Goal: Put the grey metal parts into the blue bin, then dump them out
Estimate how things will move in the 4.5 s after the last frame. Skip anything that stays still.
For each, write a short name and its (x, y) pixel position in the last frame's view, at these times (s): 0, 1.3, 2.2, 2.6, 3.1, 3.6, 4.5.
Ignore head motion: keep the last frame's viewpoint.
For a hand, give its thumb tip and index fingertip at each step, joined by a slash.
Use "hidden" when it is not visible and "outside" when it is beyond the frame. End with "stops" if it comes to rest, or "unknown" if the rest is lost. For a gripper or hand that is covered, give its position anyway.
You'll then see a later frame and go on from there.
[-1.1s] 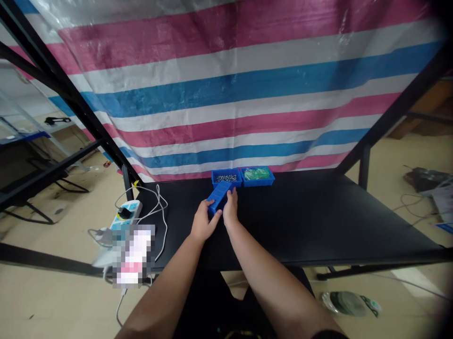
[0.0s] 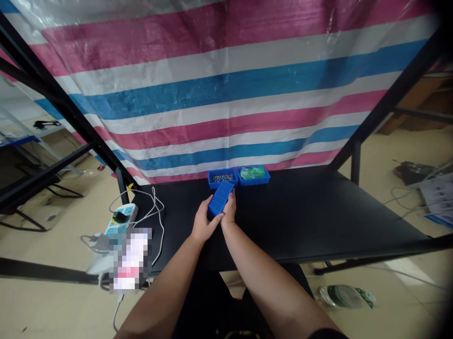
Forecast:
blue plastic bin: (220, 199) (207, 199) (190, 196) (195, 190) (191, 184) stops
blue bin of small screws: (223, 177) (223, 177) (223, 177) (223, 177) (223, 177) (222, 185) (233, 195)
left hand: (222, 214)/(213, 195) (206, 207)/(198, 196) (181, 195)/(176, 195) (191, 186)/(188, 179) (209, 189)/(212, 180) (214, 195)/(214, 193) (199, 217)/(195, 204)

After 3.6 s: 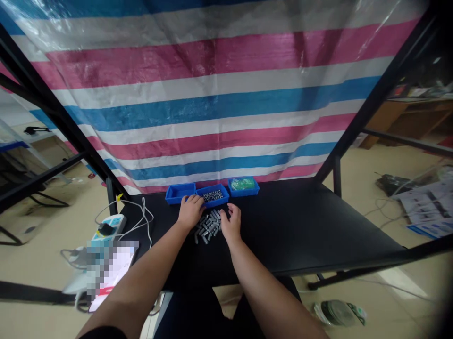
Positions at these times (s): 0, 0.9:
blue bin of small screws: (212, 196) (223, 206)
left hand: (204, 206)/(204, 204) (187, 228)/(184, 215)

